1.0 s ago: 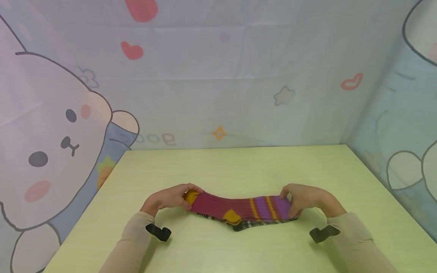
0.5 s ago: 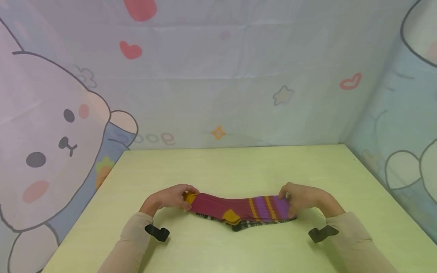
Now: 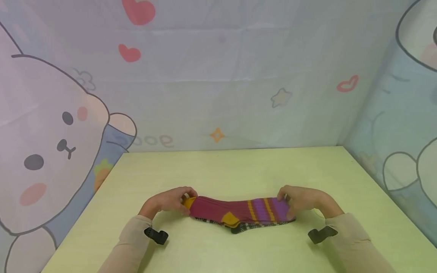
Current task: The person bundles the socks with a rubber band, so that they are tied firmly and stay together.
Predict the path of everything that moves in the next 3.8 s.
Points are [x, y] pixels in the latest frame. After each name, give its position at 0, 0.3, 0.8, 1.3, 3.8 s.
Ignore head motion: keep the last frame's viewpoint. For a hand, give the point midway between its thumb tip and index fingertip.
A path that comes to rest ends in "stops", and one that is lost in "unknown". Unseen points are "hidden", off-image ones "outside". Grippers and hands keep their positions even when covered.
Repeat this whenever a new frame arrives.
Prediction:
left hand: [194, 202] [194, 202] [197, 188] [235, 189] [279, 214]
right hand: [277, 205] [277, 204] [282, 196] [299, 192] [323, 198]

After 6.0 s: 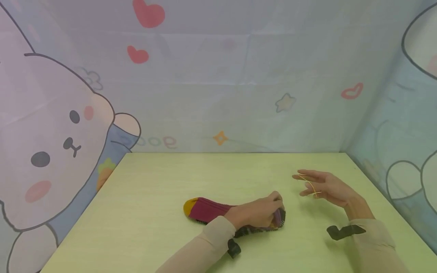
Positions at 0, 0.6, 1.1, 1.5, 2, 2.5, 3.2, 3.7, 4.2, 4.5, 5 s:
stack of maroon-purple and dark plaid socks: [231, 211] [236, 221] [237, 223] stops
yellow rubber band: [311, 186] [298, 193] [277, 198] [274, 204] [268, 203] [265, 204] [268, 213] [269, 218] stops
left hand: [273, 210] [269, 204] [267, 203] [265, 199] [263, 196] [255, 209] [259, 205] [266, 195] [269, 198] [266, 196] [263, 195]
right hand: [295, 175] [282, 189] [269, 194] [263, 195] [261, 195] [258, 198] [261, 198] [265, 187] [271, 189] [267, 183] [262, 186]

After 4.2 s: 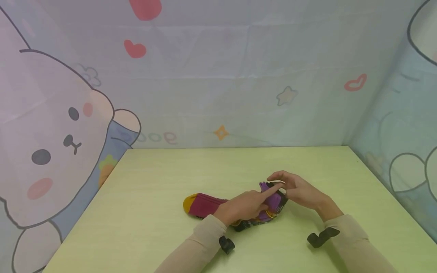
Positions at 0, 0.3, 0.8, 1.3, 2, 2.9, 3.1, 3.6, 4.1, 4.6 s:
yellow rubber band: [270, 214] [270, 214] [270, 214] [270, 214] [271, 214] [270, 211] [271, 210] [272, 207] [280, 202] [295, 186]
left hand: [270, 193] [267, 191] [264, 190] [268, 190] [266, 195] [260, 201] stops
right hand: [272, 184] [268, 178] [263, 181] [262, 185] [264, 185] [262, 194] [261, 196] [267, 199] [278, 201] [299, 180]

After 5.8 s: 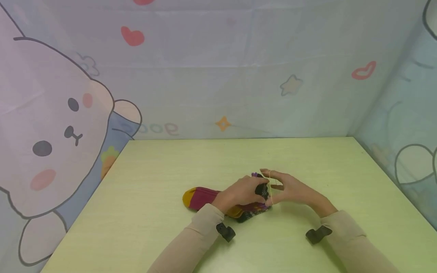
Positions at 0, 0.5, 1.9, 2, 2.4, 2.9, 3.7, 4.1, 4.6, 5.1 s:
stack of maroon-purple and dark plaid socks: [236, 210] [238, 208] [243, 208] [242, 208] [243, 209] [244, 210] [246, 209] [246, 202] stops
yellow rubber band: [270, 187] [269, 186] [271, 190] [271, 190] [269, 192] [273, 193] [278, 198] stops
left hand: [263, 188] [258, 176] [262, 179] [262, 181] [261, 183] [261, 185] [268, 195] [270, 200] stops
right hand: [259, 182] [258, 183] [266, 190] [267, 190] [268, 191] [270, 190] [277, 190] [276, 186] stops

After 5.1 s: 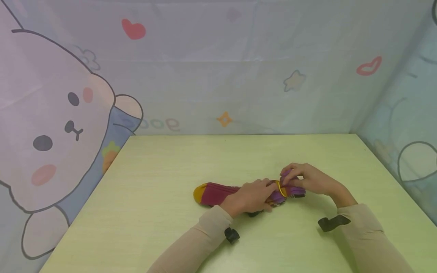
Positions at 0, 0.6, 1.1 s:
left hand: [270, 196] [268, 196] [265, 203]
right hand: [279, 181] [283, 184] [290, 192]

